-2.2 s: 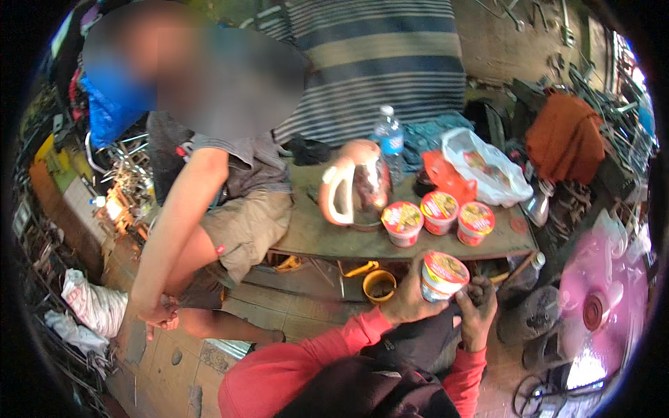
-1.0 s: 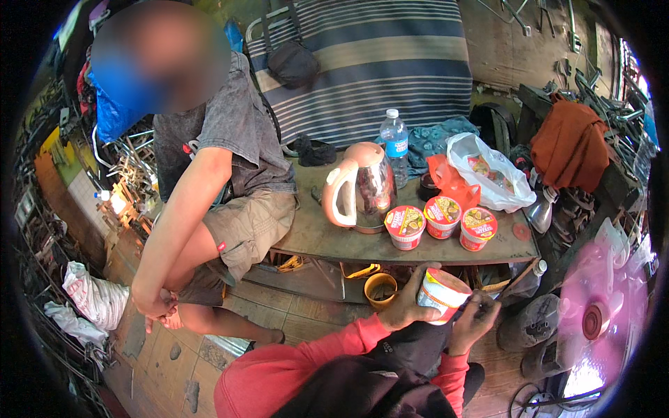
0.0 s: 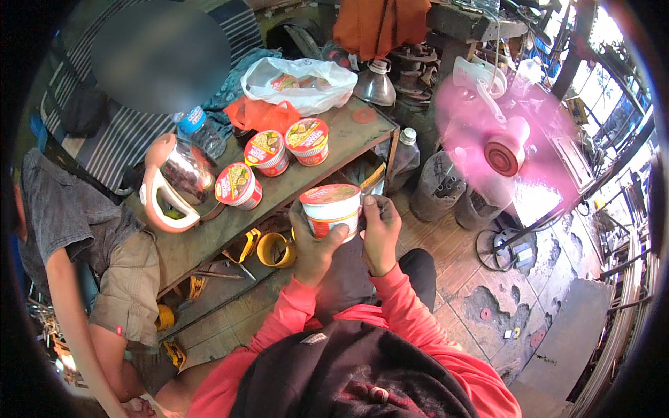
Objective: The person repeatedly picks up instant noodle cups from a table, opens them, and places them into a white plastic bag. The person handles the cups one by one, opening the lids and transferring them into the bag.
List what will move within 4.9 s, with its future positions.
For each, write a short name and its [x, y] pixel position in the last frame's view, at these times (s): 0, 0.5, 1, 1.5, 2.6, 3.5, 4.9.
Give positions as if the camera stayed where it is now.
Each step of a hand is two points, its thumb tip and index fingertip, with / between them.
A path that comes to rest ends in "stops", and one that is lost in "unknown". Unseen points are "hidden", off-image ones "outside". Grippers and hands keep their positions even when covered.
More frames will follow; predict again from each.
red and white instant noodle cup: [331, 210] [334, 200] [334, 200] [340, 195] [339, 197] [341, 199] [360, 116]
left hand: [343, 224]/[312, 193] [349, 222]/[314, 191] [345, 229]/[320, 186] [326, 213]/[330, 183] [359, 222]/[325, 184] [356, 218]/[325, 184] [376, 134]/[346, 110]
right hand: [369, 198]/[364, 199] [360, 206]/[362, 195] [363, 201]/[364, 200] [366, 203]/[362, 189] [375, 191]/[369, 189] [361, 207]/[362, 205] [377, 282]/[382, 276]

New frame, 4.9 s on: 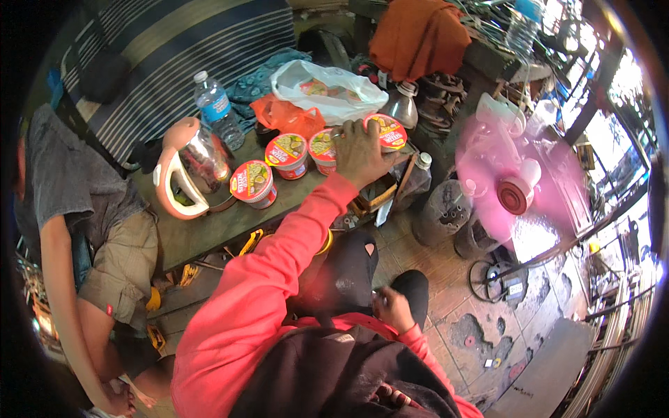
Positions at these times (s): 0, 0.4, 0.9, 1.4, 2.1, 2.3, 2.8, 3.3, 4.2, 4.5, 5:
red and white instant noodle cup: [385, 135] [371, 140] stops
red and white instant noodle cup: hidden hidden hidden hidden [361, 95] [361, 95] [344, 86] [388, 127] [405, 252] [404, 256] [423, 256]
white plastic bag: [328, 92] [328, 92] [328, 92] [324, 91] [336, 93] [335, 90] [353, 94] [339, 83] stops
left hand: [397, 155]/[372, 126] [400, 192]/[398, 158] [343, 95]/[347, 82] [335, 114]/[337, 111] [342, 102]/[336, 99] [349, 95]/[344, 85] [358, 85]/[352, 78] [377, 118]/[389, 87] [414, 273]/[398, 227] [413, 276]/[397, 229] [419, 262]/[421, 230]
right hand: [373, 297]/[378, 292] [402, 299]/[403, 291] [392, 213]/[395, 192] [369, 99]/[377, 97] [381, 86]/[389, 86] [389, 88]/[398, 88] [401, 93]/[405, 90] [391, 152]/[422, 123] [421, 269]/[425, 267] [431, 264]/[432, 266] [433, 274]/[447, 258]

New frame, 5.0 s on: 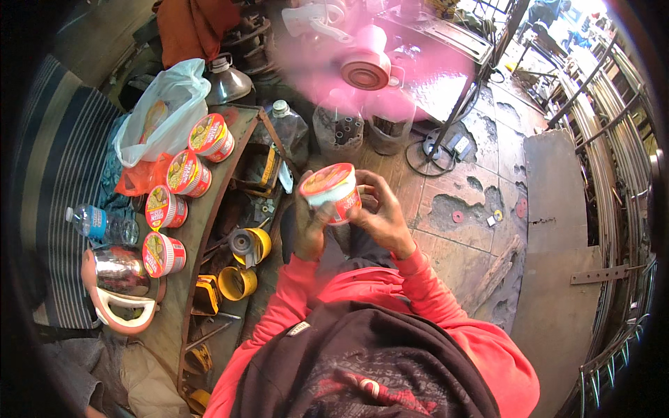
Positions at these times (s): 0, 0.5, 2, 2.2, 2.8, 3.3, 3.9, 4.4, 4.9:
red and white instant noodle cup: [331, 193] [331, 206] [331, 188] [336, 196] [326, 201] [328, 211] [306, 210] [312, 205] [309, 200]
clear plastic wrapper: hidden hidden hidden hidden [358, 227] [364, 217] [359, 221] [356, 209] [352, 203]
left hand: [328, 204]/[313, 173] [311, 213]/[319, 185] [349, 205]/[321, 176] [339, 212]/[329, 183] [304, 203]/[310, 183] [307, 214]/[321, 193] [282, 208]/[296, 195] [327, 225]/[295, 190] [337, 214]/[284, 195]
right hand: [351, 203]/[356, 177] [363, 189]/[363, 182] [358, 196]/[365, 174] [368, 193]/[366, 180] [351, 197]/[351, 189] [372, 186]/[372, 175] [348, 242]/[339, 205] [341, 210]/[339, 188] [333, 202]/[340, 183]

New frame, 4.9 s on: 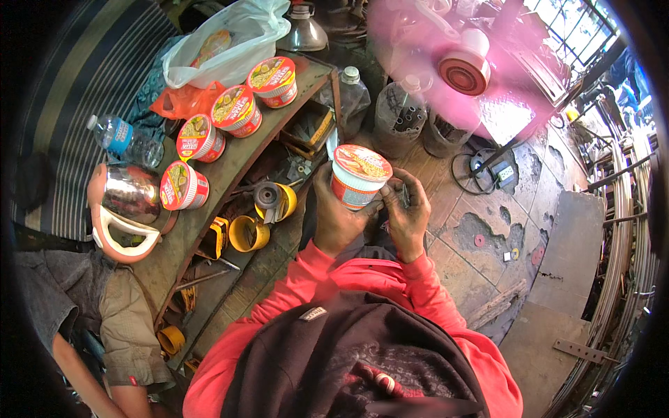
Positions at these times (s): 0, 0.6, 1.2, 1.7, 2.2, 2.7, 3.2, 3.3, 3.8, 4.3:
red and white instant noodle cup: [359, 177] [368, 185] [364, 208] [215, 163] [209, 161] stops
red and white instant noodle cup: [213, 47] [213, 47] [213, 47] [213, 47] [213, 47] [213, 47] [213, 47] [213, 47] [213, 47] [227, 53]
clear plastic wrapper: [400, 194] [415, 186] [402, 220] [381, 236] [381, 268] [368, 222] [222, 11] hidden hidden hidden
left hand: [382, 201]/[336, 163] [368, 199]/[362, 171] [364, 235]/[353, 171] [246, 165]/[204, 168] [237, 169]/[203, 165] [164, 39]/[149, 40] [176, 58]/[172, 58] [174, 56]/[170, 57] [195, 29]/[208, 19] [224, 76]/[203, 56]
right hand: [382, 187]/[394, 170] [401, 182]/[406, 167] [424, 175]/[412, 179] [366, 223]/[371, 218] [371, 276]/[372, 264] [365, 212]/[362, 212] [217, 18]/outside [219, 31]/[227, 7] [248, 47]/[248, 35] [246, 44]/[238, 38]

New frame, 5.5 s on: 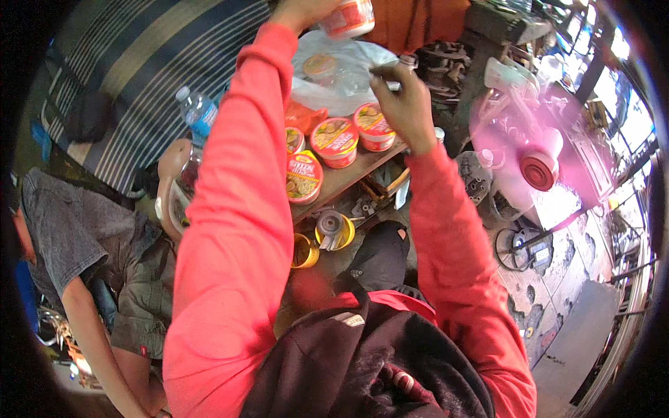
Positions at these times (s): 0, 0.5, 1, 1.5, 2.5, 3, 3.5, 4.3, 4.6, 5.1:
red and white instant noodle cup: [348, 17] [418, 216] [430, 240] [443, 254] [441, 260] [446, 267] [444, 265] [451, 268] [469, 262] [468, 269]
left hand: [351, 7]/outside [430, 231]/[414, 174] [437, 265]/[430, 225] [444, 281]/[449, 247] [444, 283]/[443, 245] [449, 289]/[448, 251] [446, 279]/[449, 251] [462, 292]/[460, 253] [472, 284]/[470, 249] [465, 287]/[467, 252]
right hand: [374, 80]/[375, 67] [428, 252]/[450, 204] [447, 257]/[451, 237] [459, 271]/[457, 266] [453, 276]/[450, 273] [452, 280]/[456, 282] [454, 278]/[452, 273] [457, 275]/[459, 273] [480, 281]/[478, 269] [476, 285]/[472, 278]

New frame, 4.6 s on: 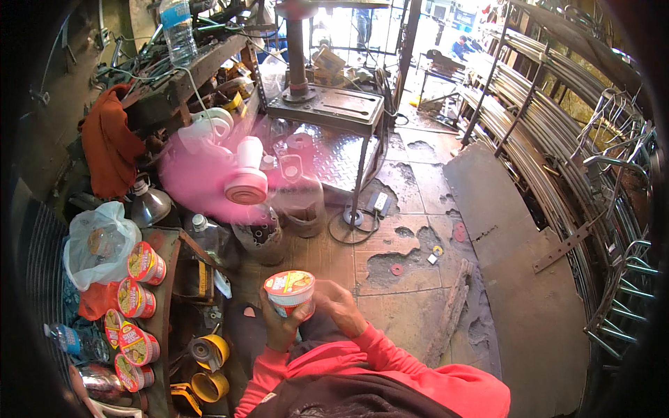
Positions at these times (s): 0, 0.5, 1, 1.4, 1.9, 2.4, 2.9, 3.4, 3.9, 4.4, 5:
red and white instant noodle cup: [290, 294] [292, 300] [295, 301] [295, 304] [295, 299] [295, 294] [306, 287] [277, 308] [280, 308] [274, 328] [296, 340]
clear plastic wrapper: hidden hidden hidden hidden hidden hidden hidden hidden [303, 300] [303, 314] [310, 319]
left hand: [307, 306]/[282, 283] [305, 313]/[283, 287] [308, 315]/[287, 287] [312, 315]/[281, 289] [306, 313]/[287, 286] [308, 313]/[278, 282] [311, 296]/[300, 279] [268, 311]/[264, 293] [270, 312]/[260, 294] [283, 338]/[256, 307] [312, 357]/[285, 312]
right hand: [316, 294]/[310, 286] [316, 300]/[312, 296] [322, 304]/[320, 301] [317, 301]/[318, 299] [324, 296]/[318, 293] [321, 296]/[318, 293] [337, 273]/[339, 274] [300, 299]/[298, 296] [306, 285]/[302, 284] [297, 328]/[290, 304] [313, 304]/[304, 309]

